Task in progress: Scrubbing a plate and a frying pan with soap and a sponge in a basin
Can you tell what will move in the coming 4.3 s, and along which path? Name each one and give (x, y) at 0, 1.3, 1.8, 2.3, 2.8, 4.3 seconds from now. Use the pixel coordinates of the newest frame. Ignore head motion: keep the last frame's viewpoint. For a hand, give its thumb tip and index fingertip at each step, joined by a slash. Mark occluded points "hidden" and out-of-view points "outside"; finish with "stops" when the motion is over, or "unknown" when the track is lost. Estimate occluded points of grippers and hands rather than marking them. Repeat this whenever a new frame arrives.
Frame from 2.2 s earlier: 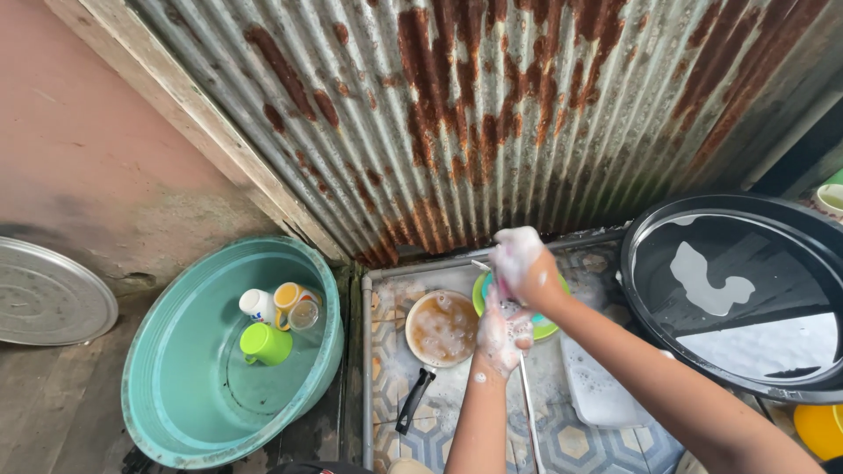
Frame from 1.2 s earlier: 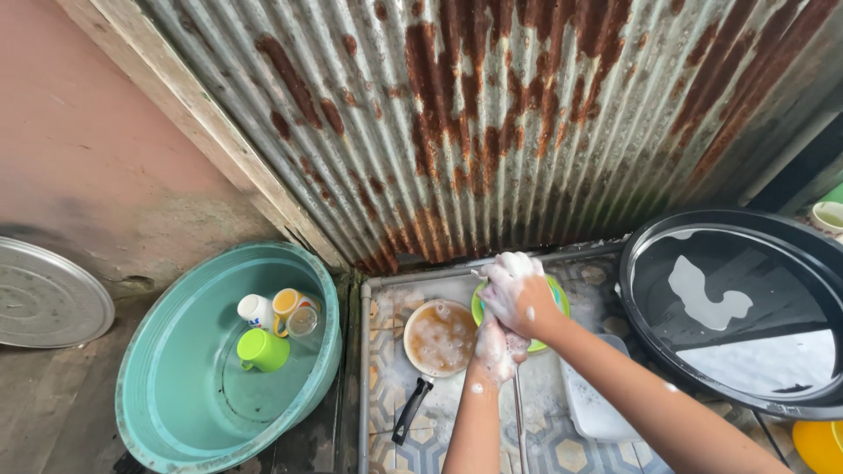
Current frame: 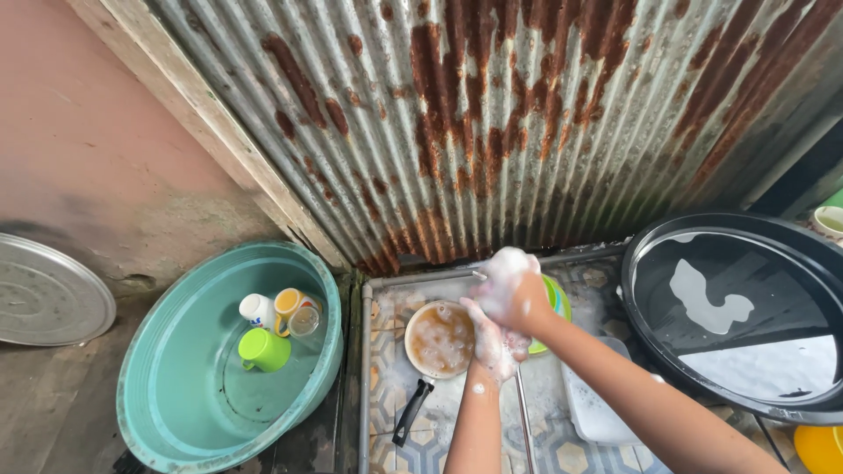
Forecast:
metal slotted spatula: (518, 369) (474, 308) (467, 325) (501, 340) (504, 332) (501, 308)
pink soapy sponge: (498, 287) (518, 350) (517, 368) (491, 307) (504, 283) (493, 262)
left hand: (459, 301)/(517, 311) (447, 278)/(449, 282) (419, 284)/(427, 271) (452, 295)/(482, 294) (512, 297)/(509, 299) (454, 358)/(452, 351)
right hand: (477, 303)/(488, 291) (494, 322)/(511, 358) (498, 349)/(507, 360) (478, 295)/(495, 257) (488, 283)/(502, 289) (483, 253)/(496, 252)

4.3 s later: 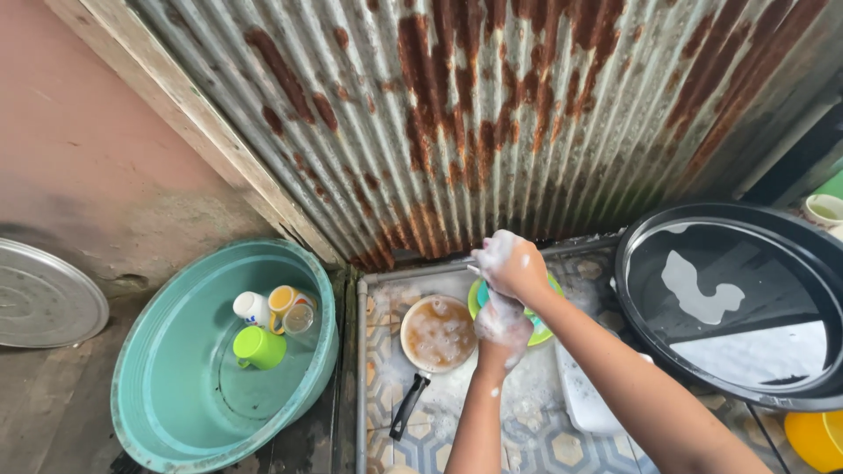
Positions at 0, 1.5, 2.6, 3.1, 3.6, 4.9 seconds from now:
metal slotted spatula: (498, 309) (507, 292) (498, 332) (501, 337) (510, 355) (522, 368)
pink soapy sponge: (490, 263) (523, 262) (508, 308) (512, 317) (507, 271) (507, 287)
left hand: (452, 359)/(450, 352) (513, 296)/(520, 307) (490, 292)/(504, 304) (491, 290)/(503, 295) (528, 314)/(531, 315) (487, 294)/(507, 305)
right hand: (480, 255)/(492, 253) (515, 246)/(520, 247) (503, 295)/(507, 281) (500, 301)/(504, 289) (490, 280)/(500, 260) (492, 290)/(489, 262)

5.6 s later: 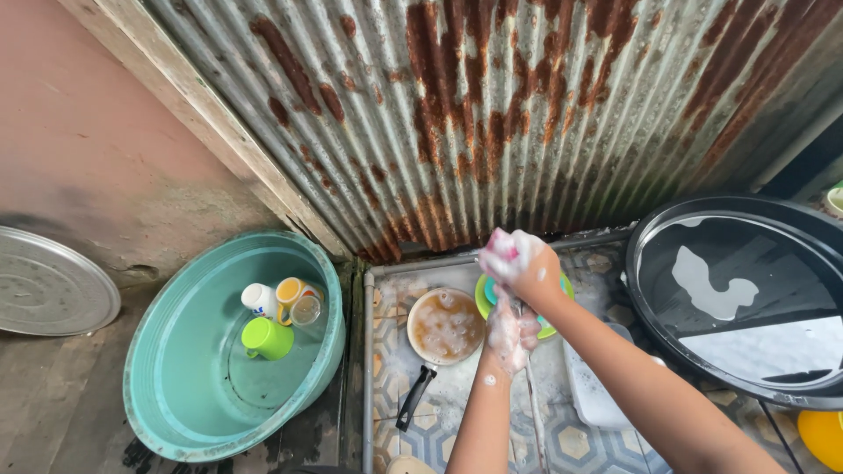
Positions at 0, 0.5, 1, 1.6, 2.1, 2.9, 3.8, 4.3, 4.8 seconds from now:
metal slotted spatula: (528, 365) (466, 302) (458, 327) (514, 413) stops
pink soapy sponge: (499, 250) (487, 312) (500, 361) (576, 362) (581, 354) (545, 344) (492, 300) (476, 314) (466, 305)
cream frying pan with black handle: (445, 327) (445, 327) (445, 327) (445, 327) (430, 294) (401, 267) (514, 296) (478, 291) (481, 296)
left hand: (500, 282)/(520, 306) (446, 267)/(469, 276) (395, 297)/(414, 302) (505, 385)/(497, 371) (427, 361)/(416, 377) (371, 291)/(369, 301) (450, 289)/(431, 293) (452, 280)/(459, 278) (442, 286)/(468, 279)
right hand: (486, 261)/(510, 257) (470, 295)/(477, 308) (490, 370)/(501, 364) (574, 336)/(574, 362) (583, 374)/(582, 366) (538, 340)/(537, 344) (495, 317)/(494, 304) (478, 349)/(479, 332) (467, 348)/(483, 320)

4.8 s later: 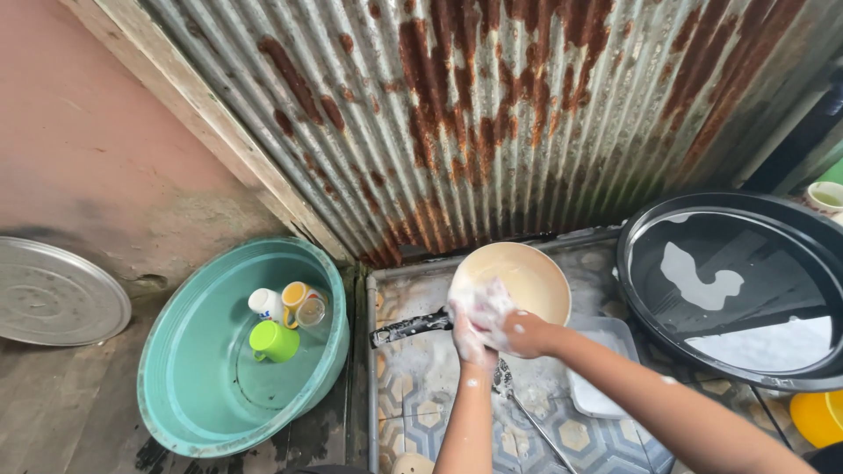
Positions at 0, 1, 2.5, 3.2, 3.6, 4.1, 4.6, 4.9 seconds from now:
pink soapy sponge: (479, 307) (495, 312) (484, 285) (521, 273) (514, 288) (520, 260) (498, 263) (496, 269)
cream frying pan with black handle: (511, 292) (531, 297) (526, 284) (504, 286) (494, 287) (504, 284) (534, 288) (532, 289)
left hand: (456, 290)/(480, 282) (473, 291)/(497, 293) (465, 285)/(489, 278) (457, 290)/(474, 288) (445, 290)/(462, 285) (454, 284)/(466, 282) (473, 284)/(488, 282) (472, 282)/(483, 280)
right hand: (482, 348)/(495, 322) (492, 315)/(488, 307) (481, 305)/(491, 293) (518, 302)/(517, 293) (515, 305)/(512, 301) (513, 284)/(517, 277) (488, 283)/(486, 281) (488, 280)/(494, 280)

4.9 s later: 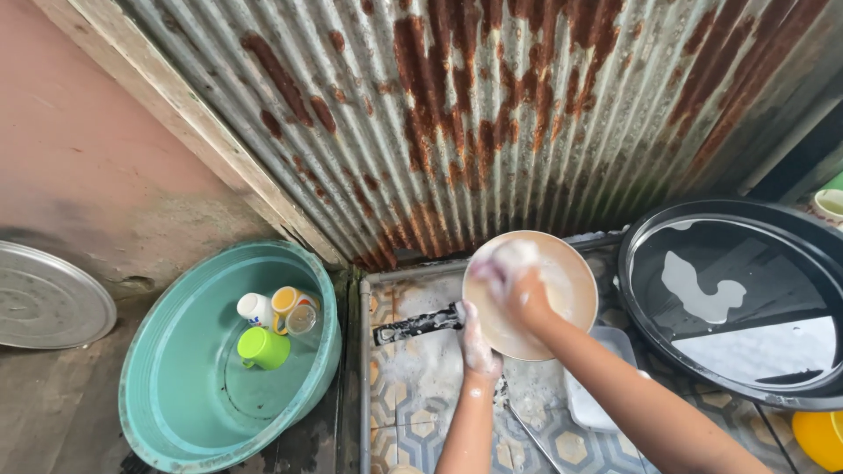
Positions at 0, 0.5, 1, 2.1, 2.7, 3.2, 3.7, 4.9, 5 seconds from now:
pink soapy sponge: (491, 270) (469, 312) (488, 328) (504, 326) (509, 333) (497, 334) (493, 330) (512, 261) (489, 301)
cream frying pan with black handle: (529, 295) (501, 280) (492, 281) (510, 285) (506, 286) (511, 292) (500, 287) (515, 291) (522, 296)
left hand: (467, 285)/(479, 282) (432, 285)/(457, 283) (438, 288)/(448, 288) (464, 304)/(467, 307) (461, 303)/(472, 308) (464, 296)/(472, 297) (452, 293)/(446, 281) (462, 289)/(464, 278) (466, 290)/(470, 280)
right hand: (483, 282)/(489, 282) (468, 330)/(461, 323) (485, 333)/(481, 330) (503, 346)/(512, 348) (502, 344)/(521, 345) (503, 349)/(514, 348) (489, 350)/(496, 337) (514, 279)/(517, 277) (514, 309)/(514, 303)

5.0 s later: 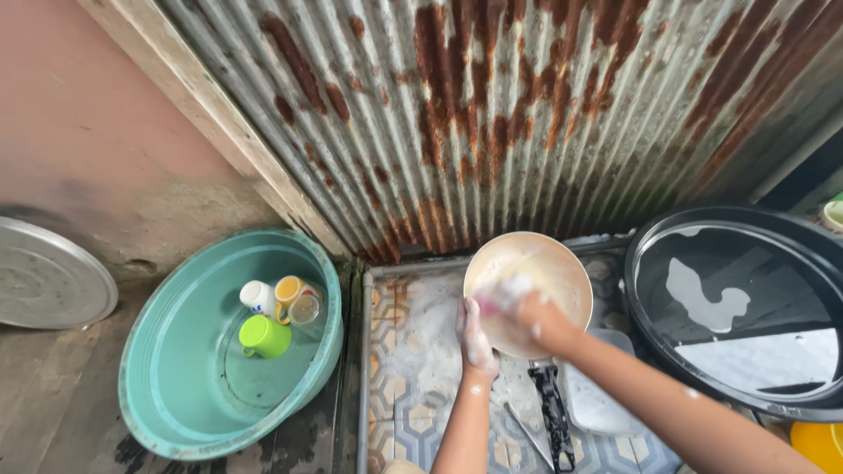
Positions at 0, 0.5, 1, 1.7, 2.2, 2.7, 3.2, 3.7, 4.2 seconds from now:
pink soapy sponge: (493, 299) (508, 259) (483, 278) (472, 293) (472, 274) (486, 319) (485, 320) (500, 325) (515, 316)
cream frying pan with black handle: (528, 295) (537, 296) (528, 288) (516, 288) (520, 281) (484, 274) (487, 274) (491, 279) (528, 273)
left hand: (472, 288)/(476, 278) (477, 292)/(484, 282) (471, 283)/(472, 274) (458, 286)/(459, 273) (457, 282)/(460, 272) (439, 286)/(450, 278) (454, 293)/(452, 289) (443, 284)/(455, 287) (451, 313)/(502, 286)
right hand: (518, 308)/(518, 302) (496, 274)/(501, 275) (486, 279)/(490, 281) (486, 277)/(487, 276) (470, 284)/(468, 282) (483, 326)/(482, 327) (490, 333)/(485, 327) (509, 354)/(499, 333) (510, 324)/(521, 324)

